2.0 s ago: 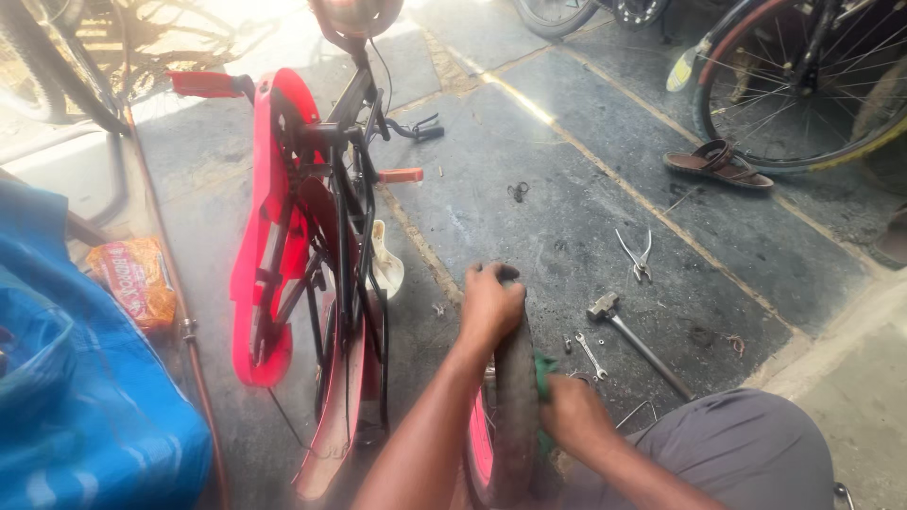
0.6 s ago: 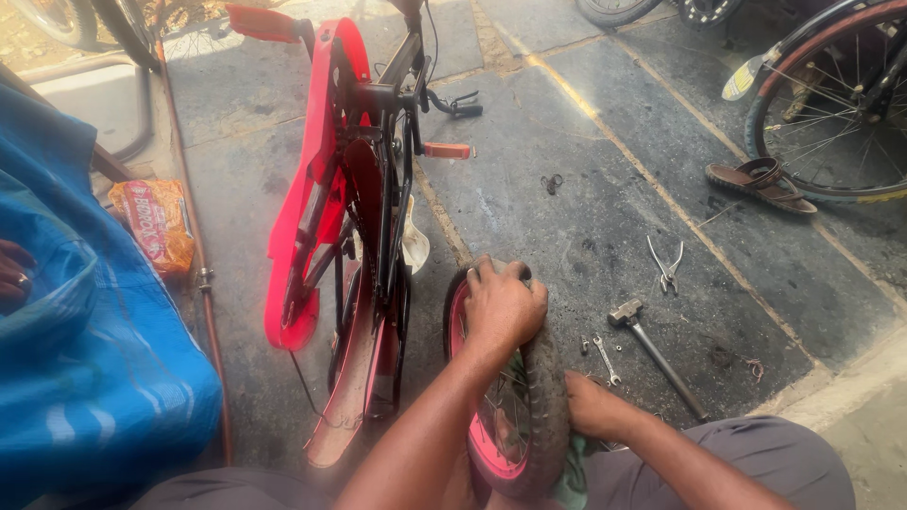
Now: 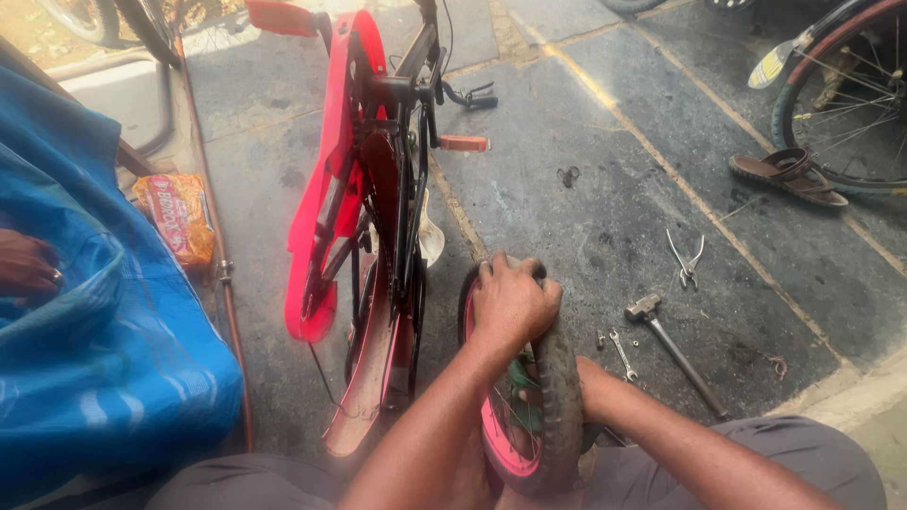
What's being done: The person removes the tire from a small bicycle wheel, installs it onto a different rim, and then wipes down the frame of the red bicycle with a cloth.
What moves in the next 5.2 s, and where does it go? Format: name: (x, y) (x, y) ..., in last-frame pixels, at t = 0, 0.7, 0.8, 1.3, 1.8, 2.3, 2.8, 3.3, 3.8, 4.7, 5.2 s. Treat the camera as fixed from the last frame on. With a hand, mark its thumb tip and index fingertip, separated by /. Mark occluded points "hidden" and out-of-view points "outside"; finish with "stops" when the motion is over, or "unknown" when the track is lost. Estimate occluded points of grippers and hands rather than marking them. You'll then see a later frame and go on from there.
small bicycle wheel with pink rim: (522, 377) (513, 383) (514, 374) (513, 378) (515, 379) (513, 376) (512, 367) (522, 385) (531, 372) (535, 375) (542, 375)
green cloth: (522, 374) (507, 390) (509, 387) (508, 382) (508, 377) (504, 384) (501, 426) (584, 396) (582, 437) (540, 438) (529, 413)
left hand: (547, 286)/(534, 270) (534, 289)/(522, 267) (535, 287)/(522, 268) (533, 285)/(522, 268) (538, 287)/(526, 271) (529, 282)/(517, 263) (517, 263)/(508, 251) (554, 305)/(540, 265) (562, 284)/(546, 256) (585, 296)/(568, 265) (591, 301)/(577, 272)
right hand: (518, 389)/(514, 365) (509, 418)/(493, 396) (523, 429)/(507, 407) (493, 379)/(486, 361) (531, 419)/(522, 398) (526, 430)/(504, 405) (514, 409)/(500, 412) (573, 380)/(574, 379) (584, 396)/(581, 382) (561, 411)/(554, 387) (536, 398)/(537, 369)

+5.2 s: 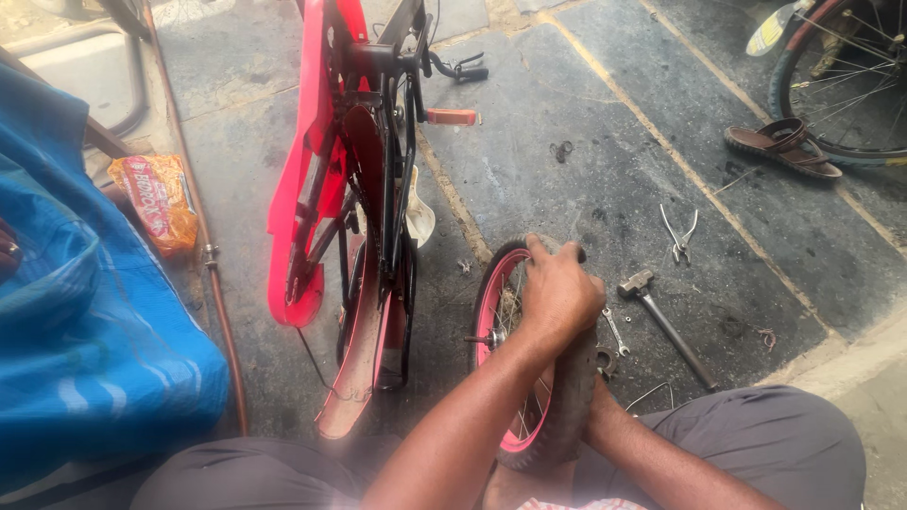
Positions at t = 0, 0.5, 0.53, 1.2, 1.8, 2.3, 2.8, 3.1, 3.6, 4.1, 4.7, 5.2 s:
small bicycle wheel with pink rim: (536, 354) (520, 343) (517, 345) (516, 350) (520, 348) (515, 353) stops
green cloth: (523, 391) (511, 367) (505, 365) (504, 373) (516, 388) (511, 380) (508, 406) (587, 415) hidden hidden (520, 370) (504, 383)
left hand: (585, 278)/(572, 249) (552, 260)/(541, 235) (549, 260)/(538, 235) (548, 267)/(535, 240) (557, 269)/(547, 245) (549, 264)/(541, 243) (530, 254)/(520, 229) (548, 266)/(526, 235) (548, 272)/(525, 238) (559, 277)/(538, 246) (556, 279)/(531, 244) (545, 272)/(524, 240)
right hand: (531, 376)/(531, 347) (507, 360)/(506, 326) (509, 366)/(505, 332) (517, 387)/(516, 368) (511, 361)/(513, 344) (515, 389)/(515, 373) (524, 392)/(514, 396) (567, 391)/(555, 390) (549, 383)/(552, 372) (509, 387)/(512, 369) (498, 393)/(495, 366) (512, 420)/(494, 385)

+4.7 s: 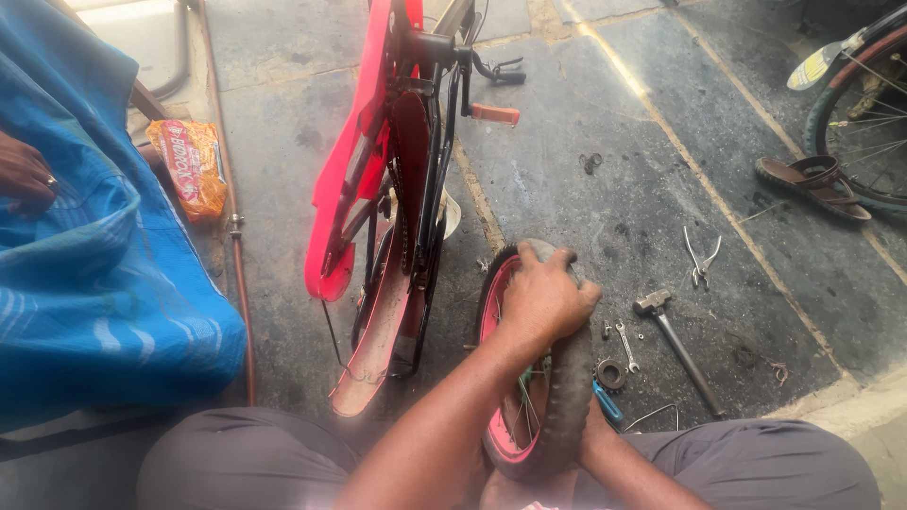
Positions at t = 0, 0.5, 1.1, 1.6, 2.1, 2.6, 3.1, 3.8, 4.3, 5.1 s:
small bicycle wheel with pink rim: (534, 360) (535, 359) (532, 357) (532, 358) (534, 369) (534, 372) (532, 370) (506, 353) (498, 358) (513, 334)
green cloth: (536, 377) (520, 388) (521, 394) (522, 398) (519, 390) (514, 390) (520, 368) (558, 364) (545, 361) (540, 403)
left hand: (590, 289)/(565, 253) (579, 281)/(558, 247) (579, 279)/(556, 247) (581, 281)/(557, 249) (575, 289)/(555, 254) (572, 285)/(551, 254) (574, 289)/(552, 255) (523, 268)/(517, 242) (501, 283)/(496, 255) (522, 235)/(509, 218)
right hand: (512, 397)/(510, 370) (526, 425)/(510, 389) (499, 382)/(497, 353) (509, 380)/(508, 355) (513, 391)/(514, 369) (519, 419)/(521, 400) (509, 405)/(514, 388) (495, 390)/(509, 373) (504, 392)/(512, 371) (538, 400)/(535, 399)

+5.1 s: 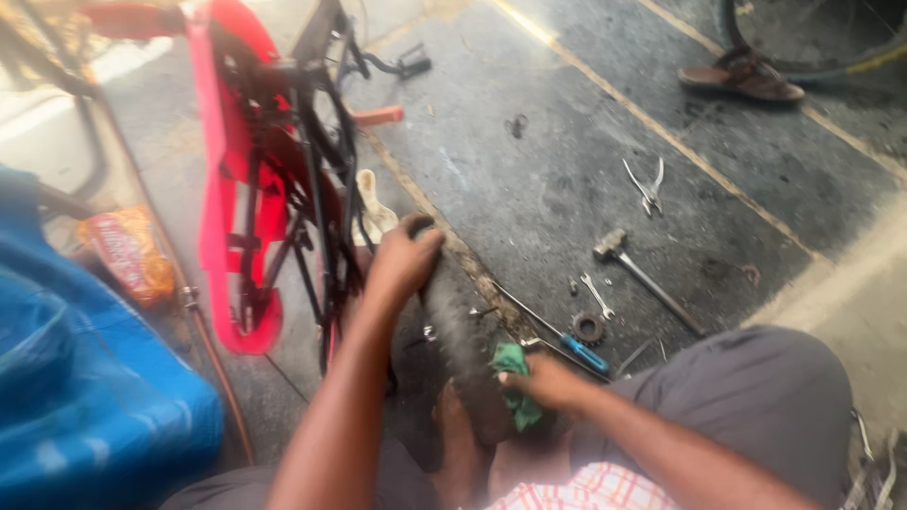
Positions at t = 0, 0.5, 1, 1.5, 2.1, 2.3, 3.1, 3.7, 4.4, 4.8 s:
small bicycle wheel with pink rim: (456, 329) (470, 350) (469, 345) (474, 343) (477, 346) (477, 345) (473, 335) (455, 320) (490, 359) (494, 356)
green cloth: (516, 382) (540, 432) (539, 377) (538, 329) (478, 392) hidden hidden (541, 355) (537, 382) (524, 383)
left hand: (435, 232)/(425, 218) (462, 252)/(442, 222) (480, 254)/(461, 224) (489, 259)/(468, 228) (491, 263)/(476, 235) (492, 262)/(477, 232) (491, 264)/(476, 230) (452, 227)/(436, 206) (522, 284)/(508, 257) (543, 270)/(526, 237)
right hand: (513, 380)/(512, 380) (490, 374)/(480, 381) (508, 407)/(500, 376) (487, 373)/(483, 352) (490, 395)/(485, 377) (493, 389)/(498, 379) (503, 354)/(501, 342) (525, 359)/(523, 356) (550, 341)/(542, 352) (528, 381)/(523, 350)

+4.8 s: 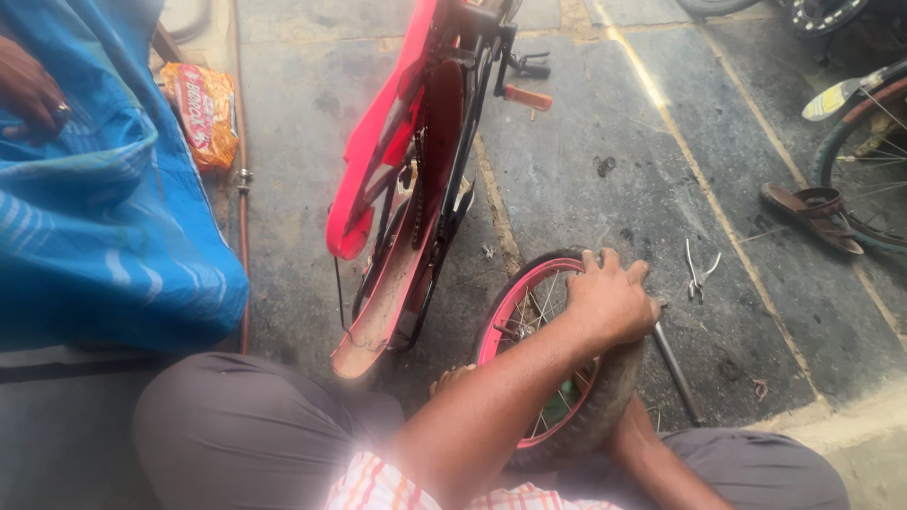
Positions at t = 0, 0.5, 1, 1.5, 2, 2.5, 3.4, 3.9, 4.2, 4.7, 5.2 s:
small bicycle wheel with pink rim: (560, 360) (561, 356) (567, 354) (545, 350) (546, 333) (553, 331) (560, 332) (575, 318) (585, 341) (759, 137) (641, 241)
green cloth: (563, 397) (557, 394) (551, 392) (543, 424) (587, 453) (552, 314) (641, 363) (697, 393) (686, 383) (815, 379) (755, 366)
left hand: (652, 301)/(641, 263) (655, 306)/(644, 269) (640, 288)/(627, 251) (590, 251)/(577, 227) (631, 289)/(625, 257) (642, 302)/(637, 271) (638, 302)/(637, 274) (537, 276)/(602, 260) (568, 370)/(620, 372) (687, 242)/(707, 228) (621, 270)/(629, 263)
right hand: (569, 396)/(573, 366) (563, 374)/(561, 349) (574, 378)/(564, 364) (529, 387)/(521, 374) (574, 397)/(574, 383) (566, 362)/(569, 339) (556, 351)/(550, 340) (688, 382)/(701, 365) (691, 368)/(702, 358) (842, 368)/(853, 370) (778, 353)/(780, 353)

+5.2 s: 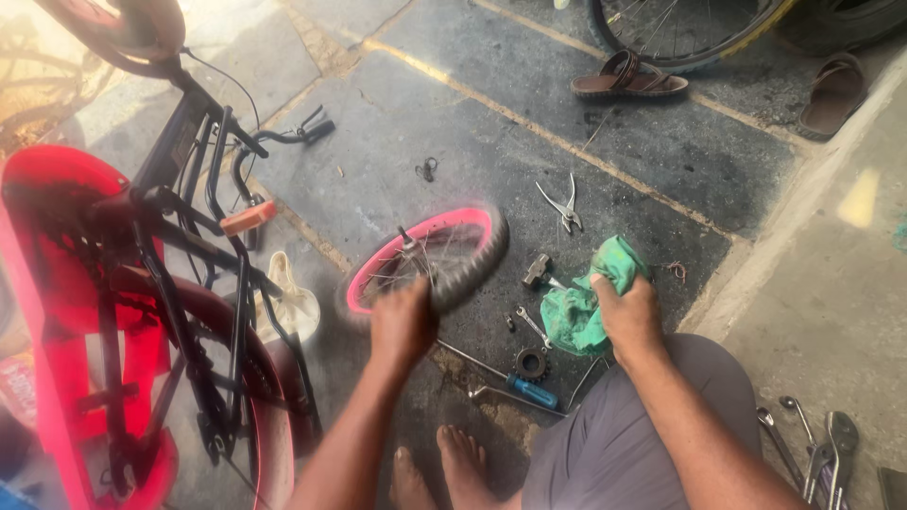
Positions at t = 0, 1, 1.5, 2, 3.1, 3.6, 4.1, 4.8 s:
small bicycle wheel with pink rim: (422, 264) (417, 405) (434, 412) (441, 412) (396, 412) (443, 382) (425, 381) (418, 431)
green cloth: (590, 297) (458, 374) (474, 365) (480, 403) (457, 351) (449, 345) (444, 344) (528, 374)
left hand: (424, 300)/(426, 289) (499, 452)/(444, 404) (520, 475)/(475, 419) (527, 477)/(482, 423) (447, 438)/(437, 409) (305, 416)/(297, 377) outside/(432, 473) (481, 499)/(426, 433)
right hand: (595, 277)/(603, 270) (476, 420)/(467, 405) (503, 411)/(473, 384) (499, 426)/(473, 402) (456, 414)/(450, 390) (449, 393)/(435, 382) (443, 377)/(440, 367) (552, 354)/(538, 356)

